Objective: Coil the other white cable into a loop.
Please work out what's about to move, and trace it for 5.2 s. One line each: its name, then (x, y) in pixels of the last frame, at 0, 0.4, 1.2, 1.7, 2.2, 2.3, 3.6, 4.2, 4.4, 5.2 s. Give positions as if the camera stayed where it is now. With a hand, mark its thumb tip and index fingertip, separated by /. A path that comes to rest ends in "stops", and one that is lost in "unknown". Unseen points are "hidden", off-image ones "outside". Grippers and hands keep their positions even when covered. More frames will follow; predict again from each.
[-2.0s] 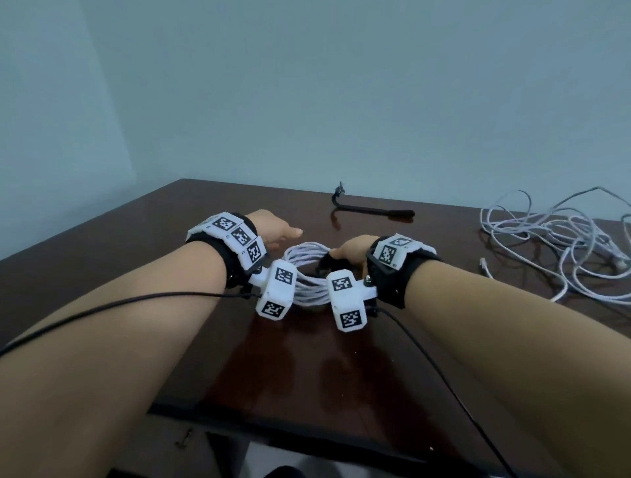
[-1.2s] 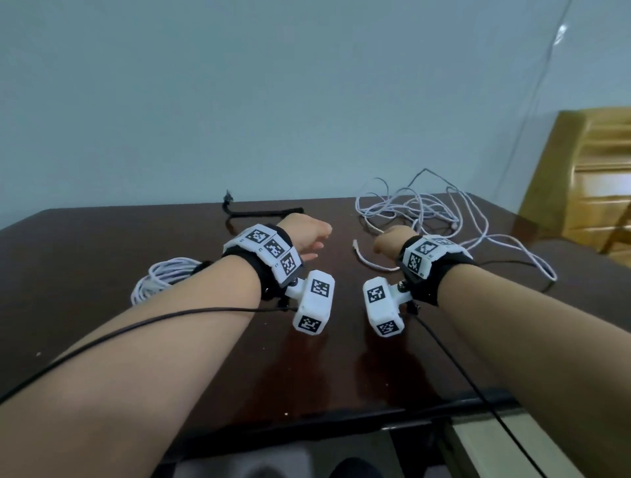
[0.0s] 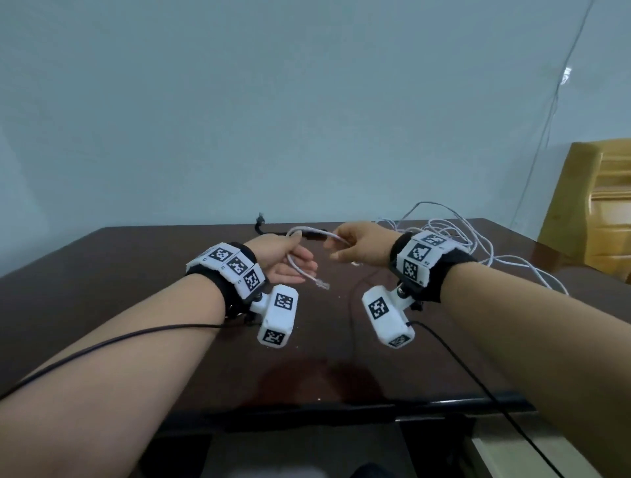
long loose white cable: (429, 229) (421, 245) (427, 238) (363, 254) (353, 246) (354, 248) (377, 238) (347, 246) (347, 247) (332, 252)
left hand: (300, 233)/(308, 257) (231, 188)/(244, 201) (262, 202)/(278, 198) (283, 182)/(292, 233) (283, 203)/(294, 222) (283, 201)/(295, 219) (258, 197)/(265, 208) (235, 211)/(241, 220) (249, 215)/(255, 225) (265, 188)/(265, 211)
right hand: (330, 257)/(326, 250) (332, 307)/(331, 305) (295, 256)/(300, 265) (301, 208)/(295, 210) (328, 187)/(332, 216) (328, 194)/(322, 219) (299, 268)/(306, 272) (346, 210)/(344, 209) (353, 186)/(357, 189) (314, 205)/(325, 214)

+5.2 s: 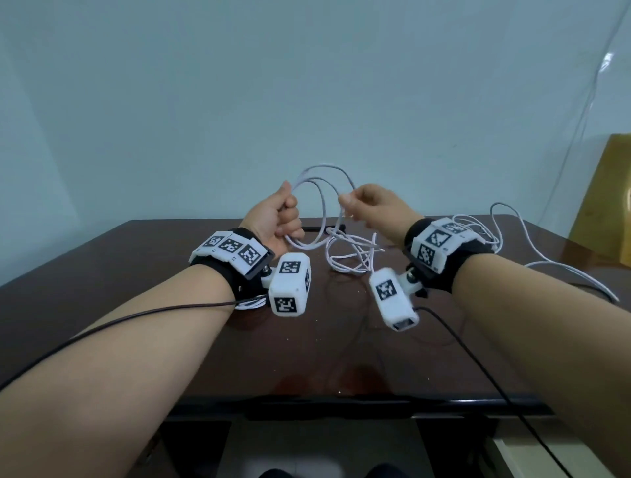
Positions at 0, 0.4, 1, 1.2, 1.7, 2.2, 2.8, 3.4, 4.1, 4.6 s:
long loose white cable: (351, 246) (340, 248) (351, 250) (346, 251) (349, 251) (343, 251) (346, 242) (332, 249) (347, 249) (346, 249)
left hand: (287, 180)/(287, 203) (271, 193)/(277, 214) (265, 194)/(279, 210) (282, 198)/(298, 209) (319, 220)/(322, 238) (275, 184)/(278, 203) (261, 190)/(277, 187) (279, 156)/(298, 150) (313, 172)/(299, 217) (309, 174)/(309, 200)
right hand: (336, 197)/(347, 207) (350, 214)/(368, 234) (370, 249)/(369, 247) (361, 245)/(364, 249) (375, 247)/(375, 254) (372, 230)/(376, 196) (417, 210)/(402, 212) (355, 180)/(344, 210) (324, 192)/(350, 184) (349, 171)/(352, 204)

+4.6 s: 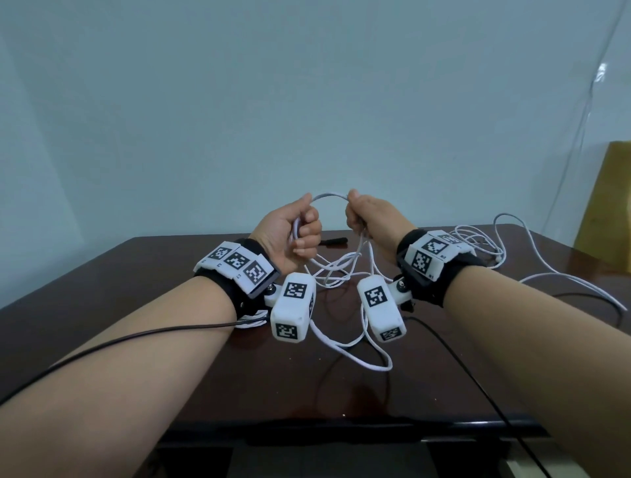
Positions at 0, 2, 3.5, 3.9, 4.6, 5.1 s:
long loose white cable: (347, 266) (351, 263) (346, 275) (340, 260) (319, 228) (357, 245)
left hand: (308, 192)/(309, 219) (206, 212)/(221, 220) (305, 219)/(306, 243) (309, 226)/(285, 252) (236, 205)/(246, 224) (223, 203)/(236, 221)
right hand: (349, 188)/(352, 221) (387, 256)/(392, 254) (318, 262)/(328, 243) (313, 256)/(309, 224) (339, 231)/(336, 253) (376, 281)/(377, 273)

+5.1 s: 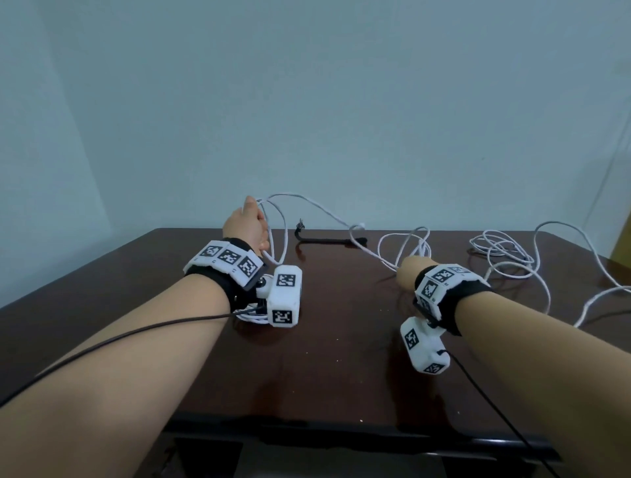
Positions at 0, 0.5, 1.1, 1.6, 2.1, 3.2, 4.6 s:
long loose white cable: (380, 246) (345, 221) (329, 246) (338, 220) (341, 230) (329, 232) (354, 259)
left hand: (247, 198)/(259, 217) (271, 216)/(283, 233) (249, 220)/(263, 235) (273, 193)/(282, 218) (240, 216)/(249, 235) (256, 237)/(261, 243) (285, 206)/(295, 217)
right hand: (397, 284)/(398, 276) (319, 224)/(341, 211) (339, 238)/(337, 242) (389, 230)/(380, 235) (388, 225)/(393, 246) (332, 232)/(328, 242) (387, 259)/(382, 269)

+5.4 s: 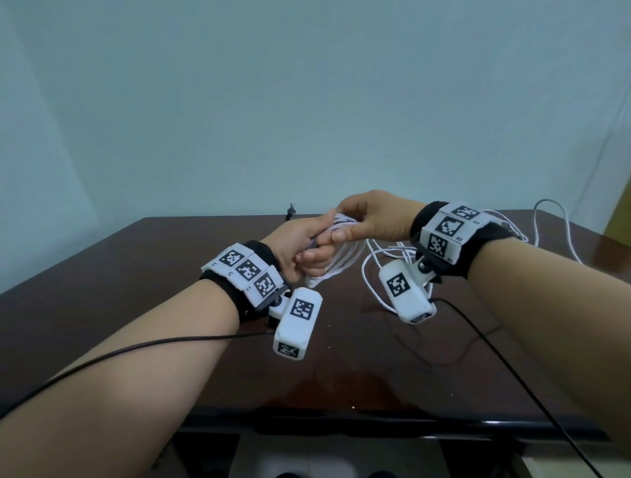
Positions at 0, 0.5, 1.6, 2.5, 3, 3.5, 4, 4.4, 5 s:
long loose white cable: (355, 251) (362, 260) (379, 255) (398, 240) (353, 214) (327, 257) (352, 254) (352, 266) (347, 252)
left hand: (332, 206)/(329, 240) (338, 191)/(349, 223) (283, 196)/(274, 203) (209, 143)/(218, 154) (255, 185)/(265, 194) (300, 202)/(311, 205) (324, 206)/(322, 226) (328, 208)/(326, 226) (310, 195)/(305, 223)
right hand: (327, 237)/(334, 230) (334, 189)/(356, 218) (396, 213)/(404, 229) (401, 253)/(408, 255) (393, 225)/(378, 223) (326, 240)/(311, 243) (337, 237)/(323, 195) (341, 217)/(324, 208) (348, 190)/(350, 187)

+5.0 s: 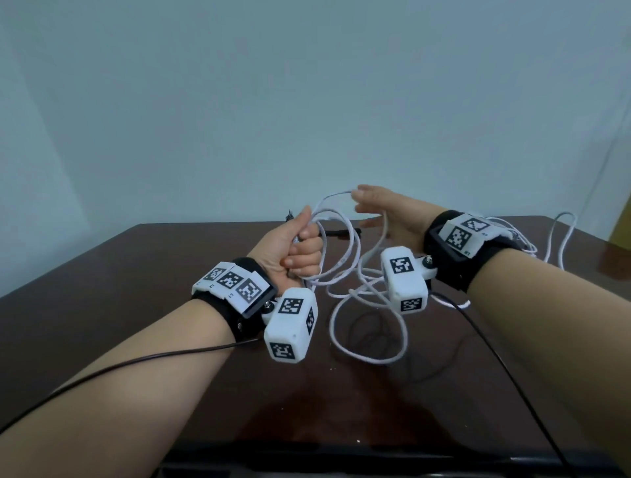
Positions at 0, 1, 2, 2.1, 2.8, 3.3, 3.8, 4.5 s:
long loose white cable: (350, 266) (358, 274) (371, 250) (385, 257) (382, 258) (355, 221) (350, 216) (353, 212)
left hand: (310, 205)/(305, 236) (302, 189)/(322, 229) (246, 232)/(244, 242) (255, 232)/(262, 245) (272, 222)/(281, 233) (242, 220)/(247, 232) (261, 215)/(272, 227) (231, 229)/(239, 235)
right hand: (351, 200)/(352, 195) (342, 215)/(363, 222) (489, 234)/(487, 234) (464, 240)/(463, 244) (399, 278)/(395, 275) (409, 224)/(430, 238) (403, 230)/(403, 233) (391, 210)/(414, 226)

